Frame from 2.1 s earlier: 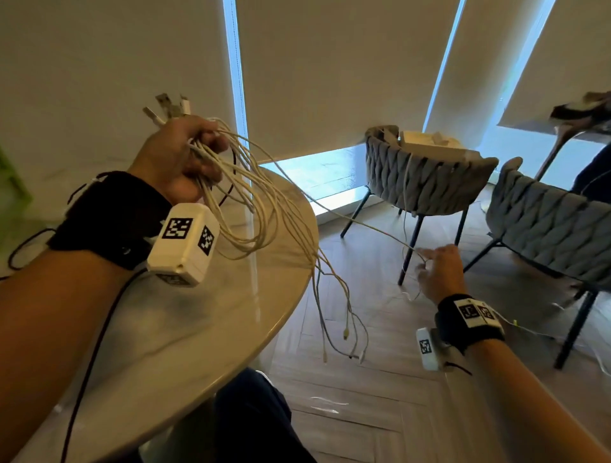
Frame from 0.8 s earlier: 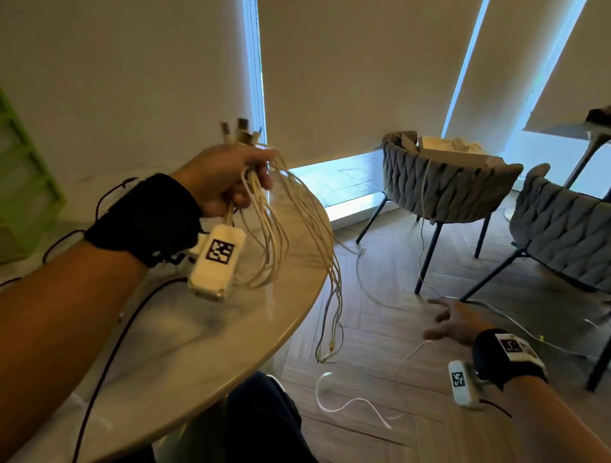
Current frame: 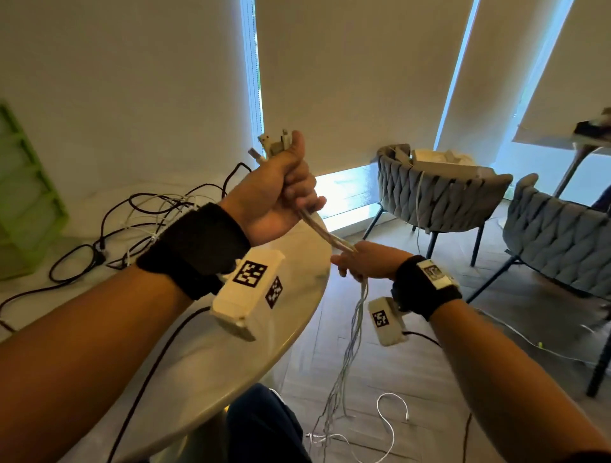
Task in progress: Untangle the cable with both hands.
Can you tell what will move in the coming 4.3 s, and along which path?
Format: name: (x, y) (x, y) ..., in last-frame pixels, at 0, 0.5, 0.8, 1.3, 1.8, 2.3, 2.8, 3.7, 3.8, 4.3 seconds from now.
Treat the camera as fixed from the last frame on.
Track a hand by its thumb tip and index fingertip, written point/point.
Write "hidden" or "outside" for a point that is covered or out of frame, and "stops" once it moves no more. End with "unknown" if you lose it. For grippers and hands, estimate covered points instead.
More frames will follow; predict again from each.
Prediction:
bundle of white cables: (323, 232) (325, 229) (297, 253) (274, 279) (177, 286) (105, 289) (110, 294) (98, 276) (98, 273) (65, 278)
white cable: hidden hidden hidden (170, 225) (170, 225) (170, 225) (184, 233) (114, 240) (76, 221) (132, 201)
left hand: (303, 130)/(290, 178) (283, 136)/(265, 185) (270, 150)/(249, 191) (268, 203)/(269, 210) (155, 196)/(163, 209) (52, 206)/(61, 208) (59, 211)/(70, 212) (59, 200)/(70, 200) (35, 194)/(52, 195) outside
right hand: (331, 259)/(341, 275) (396, 238)/(393, 241) (363, 316)/(361, 318) (223, 168)/(214, 150) (80, 192)/(78, 198) (216, 213)/(205, 201) (201, 276)/(188, 283) (48, 216)/(44, 224) (47, 222)/(56, 231) (165, 188)/(172, 191)

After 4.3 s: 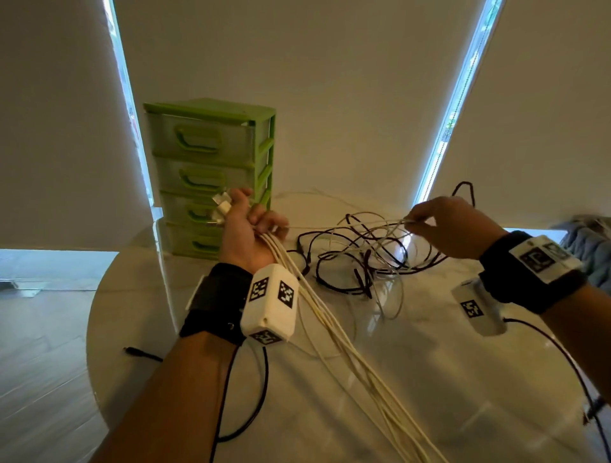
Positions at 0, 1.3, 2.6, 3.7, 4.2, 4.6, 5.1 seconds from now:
bundle of white cables: (305, 291) (297, 272) (295, 273) (281, 270) (478, 311) (610, 350) outside
white cable: (368, 229) (315, 200) (319, 193) (448, 184) outside hidden hidden
left hand: (241, 186)/(253, 196) (278, 178)/(298, 180) (282, 178)/(300, 184) (285, 189)/(300, 193) (596, 202)/(590, 231) outside outside
right hand: (404, 225)/(404, 229) (365, 212)/(360, 202) (334, 215)/(327, 216) (450, 194)/(440, 205) outside/(561, 285) (543, 365)/(541, 379) outside

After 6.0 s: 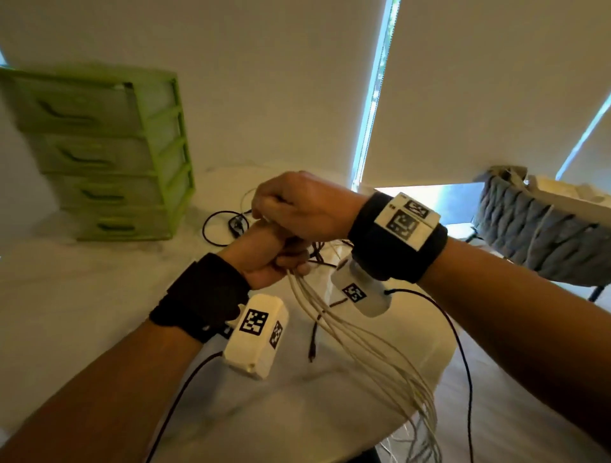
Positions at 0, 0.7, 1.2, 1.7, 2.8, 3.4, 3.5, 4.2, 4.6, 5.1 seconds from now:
bundle of white cables: (320, 310) (273, 288) (274, 286) (269, 286) (259, 283) (212, 248) (212, 246) (238, 272) (233, 244) (216, 233)
white cable: hidden hidden hidden hidden (293, 154) (249, 203) (245, 204) (301, 172) (235, 182) (240, 181)
left hand: (306, 224)/(299, 233) (257, 202)/(249, 210) (255, 196)/(251, 207) (261, 202)/(257, 209) (247, 186)/(272, 200) (178, 164)/(185, 170) (203, 172)/(209, 182) (254, 201)/(267, 212) (219, 168)/(235, 168) (161, 152)/(190, 178)
right hand: (261, 198)/(259, 213) (217, 174)/(200, 148) (209, 174)/(207, 154) (227, 190)/(217, 176) (314, 144)/(309, 146) (261, 162)/(252, 164) (250, 135)/(242, 151) (310, 110)/(297, 113) (243, 189)/(245, 207) (258, 188)/(258, 193)

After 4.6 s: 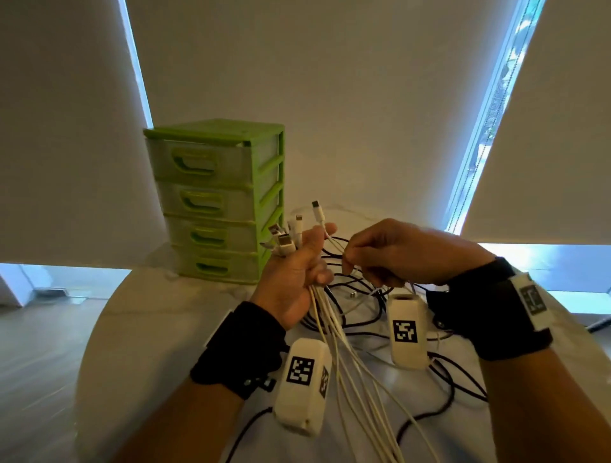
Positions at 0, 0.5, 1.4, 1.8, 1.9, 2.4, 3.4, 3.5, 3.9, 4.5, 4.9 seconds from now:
bundle of white cables: (327, 315) (309, 298) (318, 342) (303, 323) (305, 323) (303, 313) (512, 389) (584, 429) outside outside (582, 379)
white cable: (336, 244) (341, 243) (438, 210) (482, 214) (489, 214) (388, 204) outside outside hidden hidden hidden
left hand: (322, 230)/(336, 228) (267, 208)/(292, 237) (363, 265)/(360, 253) (333, 236)/(327, 240) (329, 234)/(315, 244) (302, 199)/(319, 217) (598, 212)/(605, 319) outside outside outside outside
right hand: (345, 253)/(345, 275) (361, 254)/(359, 258) (395, 160)/(362, 199) (439, 142)/(374, 167) (436, 142)/(369, 175) (323, 299)/(309, 266) outside outside/(574, 358) outside outside outside

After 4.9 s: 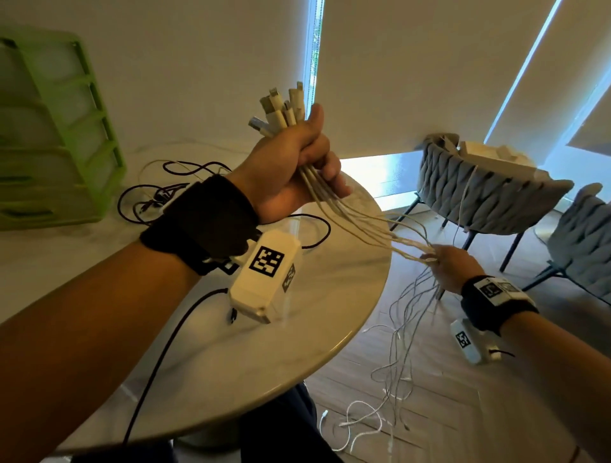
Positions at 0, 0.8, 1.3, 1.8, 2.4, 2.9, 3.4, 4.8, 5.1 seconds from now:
bundle of white cables: (344, 212) (229, 261) (192, 251) (153, 250) (154, 256) (165, 237) (149, 231) (116, 252) (120, 248)
white cable: hidden hidden hidden (216, 178) (177, 111) (141, 136) (161, 183) (155, 163) (153, 156)
left hand: (319, 107)/(307, 161) (229, 177)/(220, 190) (181, 181)/(172, 187) (110, 162)/(124, 165) (142, 166)/(162, 170) (126, 133)/(139, 146) (131, 142)/(138, 154) (114, 178)/(124, 185) (124, 165)/(125, 171)
right hand: (424, 260)/(425, 266) (156, 122)/(147, 132) (99, 150)/(122, 161) (239, 176)/(240, 163) (192, 92)/(192, 97) (146, 127)/(139, 141) (159, 148)/(146, 145) (163, 155)/(159, 158) (153, 161)/(147, 162)

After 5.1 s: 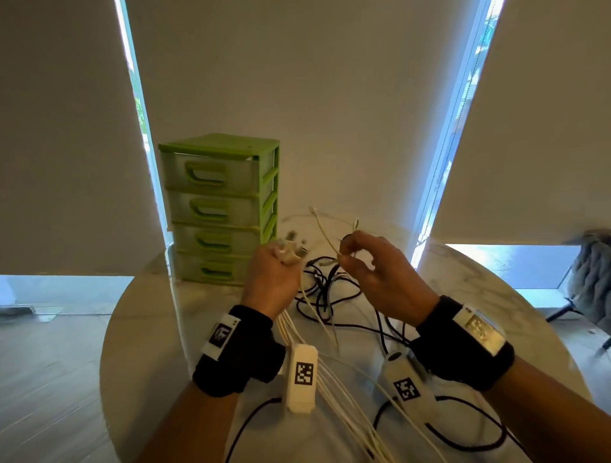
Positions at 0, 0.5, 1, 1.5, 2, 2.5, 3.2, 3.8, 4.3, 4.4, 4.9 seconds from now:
bundle of white cables: (288, 330) (291, 328) (302, 314) (299, 300) (295, 300) (356, 239) (336, 270) (372, 272) (419, 420) (411, 411) (417, 346)
white cable: (334, 250) (384, 201) (344, 268) (356, 285) (380, 189) (454, 183) (422, 205) (567, 233) outside outside (522, 226)
tangled black cables: (329, 286) (329, 286) (329, 286) (329, 286) (398, 285) (409, 299) (387, 306) (421, 327) (465, 346) (458, 338) (452, 333)
left hand: (306, 253)/(308, 259) (314, 261)/(319, 258) (302, 230)/(317, 239) (281, 220)/(295, 239) (261, 213)/(278, 226) (379, 155)/(382, 163) (385, 217)/(385, 225) (424, 203)/(426, 219) (472, 318)/(460, 316) (452, 313)/(442, 316) (460, 217)/(459, 222)
right hand: (339, 258)/(337, 260) (391, 202)/(394, 202) (355, 270)/(351, 269) (369, 292)/(377, 291) (422, 158)/(422, 158) (402, 122)/(390, 145) (399, 188)/(387, 200) (587, 206)/(578, 218) outside outside outside

